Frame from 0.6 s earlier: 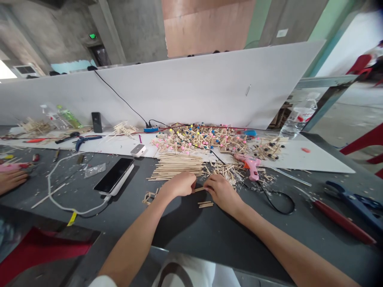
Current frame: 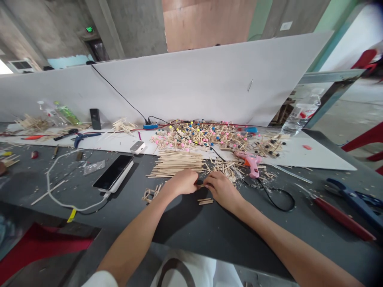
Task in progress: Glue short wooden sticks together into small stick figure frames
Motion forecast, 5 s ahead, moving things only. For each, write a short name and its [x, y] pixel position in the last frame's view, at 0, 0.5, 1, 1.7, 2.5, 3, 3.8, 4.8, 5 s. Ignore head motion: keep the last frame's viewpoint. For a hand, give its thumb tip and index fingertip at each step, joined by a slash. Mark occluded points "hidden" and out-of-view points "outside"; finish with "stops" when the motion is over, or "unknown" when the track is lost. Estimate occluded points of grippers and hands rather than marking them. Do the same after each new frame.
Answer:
left hand: [199, 187]/[193, 187] [201, 186]/[199, 187] [192, 190]/[192, 188] [191, 188]/[191, 188] [188, 184]/[191, 187] [187, 185]/[191, 188] [191, 184]/[192, 185] [196, 188]/[197, 190] [197, 190]/[201, 180]
right hand: [207, 183]/[204, 187] [210, 184]/[205, 188] [205, 185]/[203, 187] [204, 185]/[204, 188] [205, 185]/[204, 187] [205, 185]/[204, 188] [206, 184]/[204, 188] [204, 186]/[204, 192] [214, 172]/[214, 177]

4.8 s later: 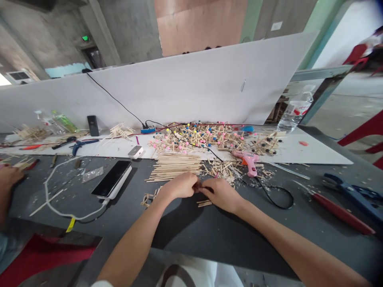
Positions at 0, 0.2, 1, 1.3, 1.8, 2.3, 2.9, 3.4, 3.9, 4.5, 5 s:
small wooden stick frame: [200, 188] [197, 187] [197, 188] [198, 187] [201, 180] [206, 172] [209, 173] [212, 172] [213, 175] [212, 172] [206, 166]
left hand: [194, 191]/[196, 193] [196, 193]/[199, 183] [200, 193]/[198, 190] [197, 188]/[198, 189] [196, 181]/[201, 184] [207, 172]/[207, 174] [203, 172]/[208, 173] [213, 184]/[215, 167] [214, 185]/[215, 170] [213, 181]/[213, 167] [210, 173]/[206, 161]
right hand: [202, 189]/[202, 195] [211, 174]/[212, 179] [210, 175]/[211, 180] [209, 177]/[210, 182] [208, 179]/[207, 184] [208, 177]/[207, 180] [210, 173]/[212, 178] [212, 174]/[215, 179] [213, 174]/[217, 180] [211, 172]/[216, 180] [243, 156]/[245, 157]

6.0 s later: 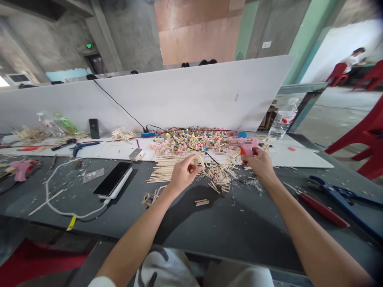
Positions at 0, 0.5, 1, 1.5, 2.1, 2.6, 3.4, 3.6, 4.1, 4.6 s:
pink hot glue gun: [247, 145] [243, 146] [238, 152] [240, 151] [225, 162] [237, 153] [304, 143] [298, 143] [268, 145] [233, 157]
small wooden stick frame: [201, 162] [202, 161] [201, 162] [205, 167] [209, 168] [203, 164] [213, 176] [223, 160] [209, 156] [203, 168]
left hand: [204, 169]/[199, 156] [205, 168]/[200, 157] [205, 167]/[200, 157] [209, 173]/[205, 163] [211, 174]/[209, 163] [206, 169]/[203, 157] [216, 183]/[214, 178] [229, 163]/[223, 159] [213, 161]/[209, 153] [204, 172]/[203, 162]
right hand: [241, 156]/[246, 152] [230, 157]/[241, 160] [227, 163]/[236, 162] [232, 164]/[236, 162] [220, 175]/[221, 170] [228, 164]/[231, 163] [279, 142]/[284, 154] [275, 142]/[280, 154] [252, 148]/[259, 154] [227, 166]/[236, 170]

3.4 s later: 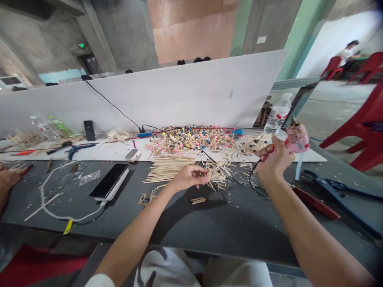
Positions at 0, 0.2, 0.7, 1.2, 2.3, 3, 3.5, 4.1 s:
pink hot glue gun: [296, 138] [291, 138] [264, 141] [225, 154] stops
small wooden stick frame: [208, 175] [217, 158] [204, 155] [197, 166] stops
left hand: [210, 181]/[209, 176] [224, 161]/[218, 157] [208, 159]/[204, 152] [199, 170]/[198, 161] [202, 173]/[200, 164] stops
right hand: [272, 139]/[277, 150] [268, 138]/[273, 150] [245, 145]/[253, 150] [222, 164]/[231, 168] [222, 166]/[230, 169] [223, 167]/[230, 169] [223, 166]/[228, 168] [223, 166]/[226, 166]

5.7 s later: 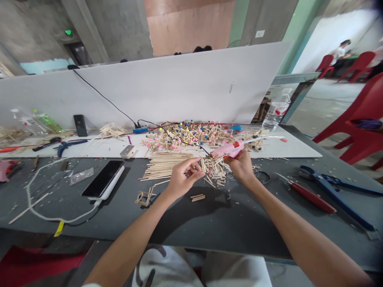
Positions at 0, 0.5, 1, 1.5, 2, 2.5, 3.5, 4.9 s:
small wooden stick frame: [202, 165] [203, 166] [203, 165] [200, 163] [195, 159] [196, 160] [198, 161] [200, 163]
short wooden stick: [197, 195] [197, 195] [197, 195] [197, 195] [197, 195] [197, 196] [200, 163] [200, 163]
left hand: [205, 174]/[202, 160] [206, 174]/[203, 162] [206, 173]/[203, 161] [203, 170]/[200, 158] [197, 165]/[194, 154] [199, 167]/[195, 155] [201, 169]/[197, 156] [201, 172]/[200, 157]

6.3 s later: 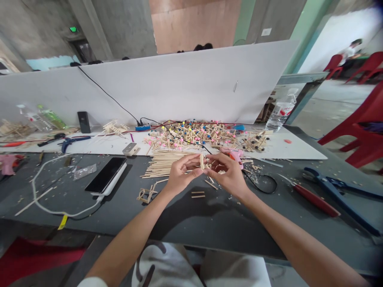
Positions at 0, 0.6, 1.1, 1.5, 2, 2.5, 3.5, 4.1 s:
small wooden stick frame: [202, 162] [200, 163] [203, 165] [204, 166] [204, 167] [205, 167] [209, 168] [210, 164]
short wooden stick: [203, 162] [201, 163] [205, 165] [206, 166] [206, 166] [206, 167] [211, 168] [212, 164]
left hand: [204, 171]/[201, 155] [201, 171]/[200, 157] [204, 176]/[202, 160] [205, 176]/[204, 161] [205, 177]/[204, 162] [205, 178]/[204, 163] [208, 180]/[208, 160] [210, 173]/[211, 177]
right hand: [203, 171]/[206, 158] [211, 170]/[211, 155] [208, 176]/[206, 160] [207, 176]/[206, 160] [206, 177]/[206, 161] [206, 176]/[206, 163] [211, 167]/[211, 173] [213, 161]/[212, 166]

